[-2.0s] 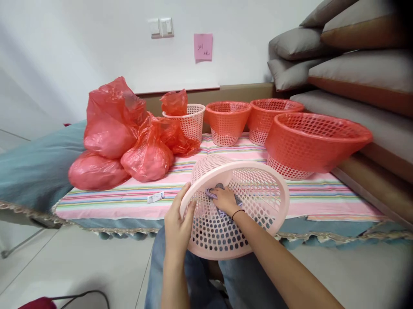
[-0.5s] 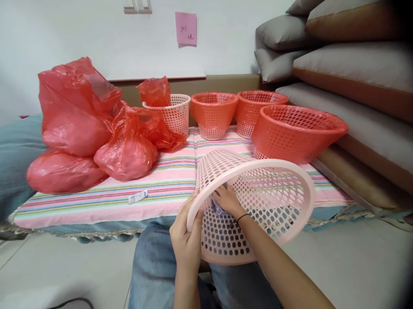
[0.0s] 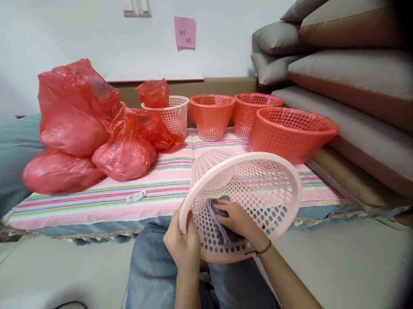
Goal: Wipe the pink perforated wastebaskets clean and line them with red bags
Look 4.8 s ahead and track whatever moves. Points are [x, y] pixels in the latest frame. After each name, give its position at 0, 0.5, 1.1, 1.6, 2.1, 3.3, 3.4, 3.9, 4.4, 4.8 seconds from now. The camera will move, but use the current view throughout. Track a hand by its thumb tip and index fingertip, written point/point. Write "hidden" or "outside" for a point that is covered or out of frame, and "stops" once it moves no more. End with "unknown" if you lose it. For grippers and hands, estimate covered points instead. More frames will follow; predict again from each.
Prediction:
pink perforated wastebasket: [236, 201] [213, 193] [214, 193] [216, 196] [216, 200] [229, 195] [228, 194] [225, 194] [239, 196] [237, 194]
gray and purple cleaning cloth: [221, 218] [213, 213] [211, 211] [213, 213] [217, 231] [210, 195] [211, 205] [241, 243] [216, 181] [217, 186]
left hand: [191, 211]/[189, 201] [178, 210]/[173, 204] [180, 207]/[176, 200] [179, 209]/[175, 202] [175, 210]/[168, 203] [184, 208]/[174, 191] [183, 208]/[174, 193] [184, 206]/[179, 200] [197, 206]/[194, 195] [194, 205]/[191, 193]
right hand: [216, 213]/[211, 204] [215, 210]/[208, 201] [210, 215]/[199, 203] [202, 247]/[204, 207] [229, 260]/[206, 232] [207, 207]/[201, 197] [211, 219]/[203, 206] [255, 243]/[240, 228] [214, 188]/[210, 178] [212, 197]/[207, 186]

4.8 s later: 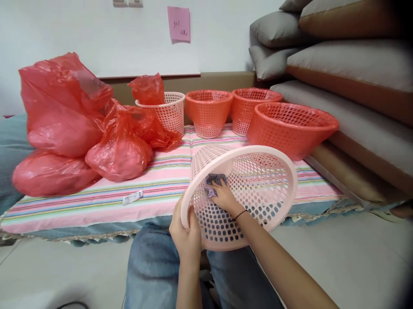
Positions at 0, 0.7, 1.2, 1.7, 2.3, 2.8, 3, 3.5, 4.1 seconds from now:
pink perforated wastebasket: [236, 194] [233, 191] [237, 194] [228, 190] [233, 195] [231, 194] [229, 195] [236, 193] [233, 193]
gray and purple cleaning cloth: [215, 185] [239, 262] [209, 179] [210, 183] [215, 190] [228, 245] [239, 243] [219, 177] [212, 183]
left hand: [192, 206]/[188, 194] [189, 206]/[185, 199] [196, 208]/[191, 199] [191, 212]/[184, 204] [188, 208]/[185, 197] [185, 208]/[185, 205] [183, 208]/[183, 207] [195, 211]/[193, 212] [189, 200]/[184, 187]
right hand: [210, 196]/[206, 185] [251, 275]/[237, 253] [208, 183]/[203, 176] [209, 194]/[204, 183] [217, 205]/[208, 190] [231, 265]/[220, 246] [246, 248]/[238, 231] [220, 179]/[214, 172] [207, 193]/[205, 183]

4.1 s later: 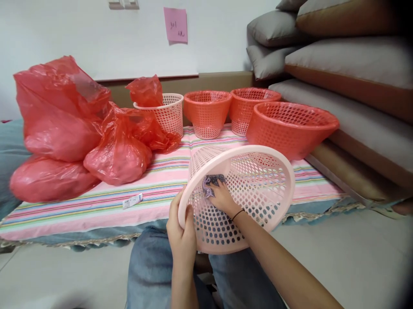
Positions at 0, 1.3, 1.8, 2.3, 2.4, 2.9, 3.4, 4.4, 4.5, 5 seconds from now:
gray and purple cleaning cloth: [213, 185] [235, 180] [210, 183] [210, 185] [209, 185] [209, 186] [211, 192] [232, 186] [224, 176] [212, 183]
left hand: [190, 204]/[184, 191] [201, 210]/[190, 195] [192, 211]/[184, 202] [183, 209]/[179, 202] [183, 209]/[179, 202] [184, 209]/[179, 202] [181, 212]/[176, 205] [190, 212]/[188, 204] [192, 212]/[191, 203] [190, 209]/[185, 200]
right hand: [208, 195]/[205, 185] [235, 188]/[229, 175] [206, 195]/[204, 183] [205, 197]/[203, 186] [206, 197]/[204, 186] [206, 199]/[204, 186] [210, 207]/[205, 192] [232, 193]/[227, 181] [225, 185]/[219, 172] [207, 194]/[206, 183]

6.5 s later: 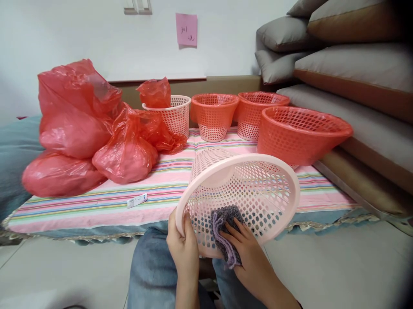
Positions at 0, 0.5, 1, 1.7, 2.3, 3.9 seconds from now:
pink perforated wastebasket: [235, 201] [236, 201] [234, 199] [235, 202] [222, 209] [220, 211]
gray and purple cleaning cloth: [226, 232] [232, 250] [240, 208] [213, 189] [221, 252] [268, 222]
left hand: [188, 213]/[185, 206] [189, 213]/[187, 206] [191, 213]/[187, 207] [192, 204]/[183, 190] [176, 218]/[172, 210] [167, 215]/[168, 208]
right hand: [237, 263]/[217, 232] [249, 283]/[220, 248] [239, 209]/[231, 197] [213, 202]/[208, 189] [227, 275]/[209, 251] [256, 202]/[245, 194]

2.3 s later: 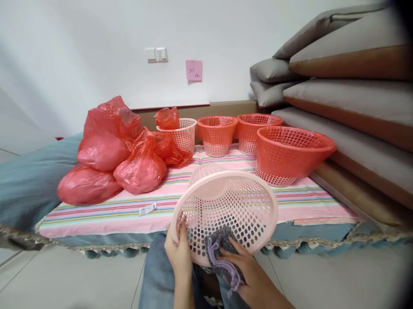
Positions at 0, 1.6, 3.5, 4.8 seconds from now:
pink perforated wastebasket: [223, 214] [220, 215] [232, 201] hidden
gray and purple cleaning cloth: [223, 255] [260, 221] [208, 202] [205, 184]
left hand: [184, 219]/[181, 214] [177, 214]/[178, 212] [193, 192]/[195, 196] unknown
right hand: [229, 276]/[212, 254] [249, 204]/[241, 199] [199, 187]/[203, 187] [208, 194]/[201, 188]

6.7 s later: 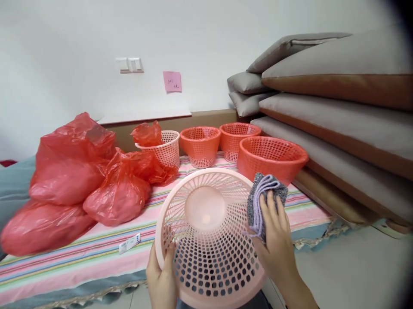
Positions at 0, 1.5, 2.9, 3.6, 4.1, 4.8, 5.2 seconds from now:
pink perforated wastebasket: [213, 233] [221, 232] [216, 257] [209, 243] [216, 260] [200, 262] [211, 259]
gray and purple cleaning cloth: [265, 203] [187, 186] [210, 218] [252, 230] [248, 215] [255, 253] [251, 223]
left hand: [172, 238]/[165, 230] [178, 210]/[185, 202] [189, 246]/[172, 211] [171, 249]/[175, 230] [191, 246]/[181, 213] [168, 283]/[174, 252] [184, 271]/[189, 245]
right hand: [246, 223]/[261, 192] [175, 198]/[176, 185] [211, 236]/[210, 210] [248, 228]/[255, 215] [239, 225]/[245, 205] [269, 241]/[254, 237] [265, 221]/[253, 209]

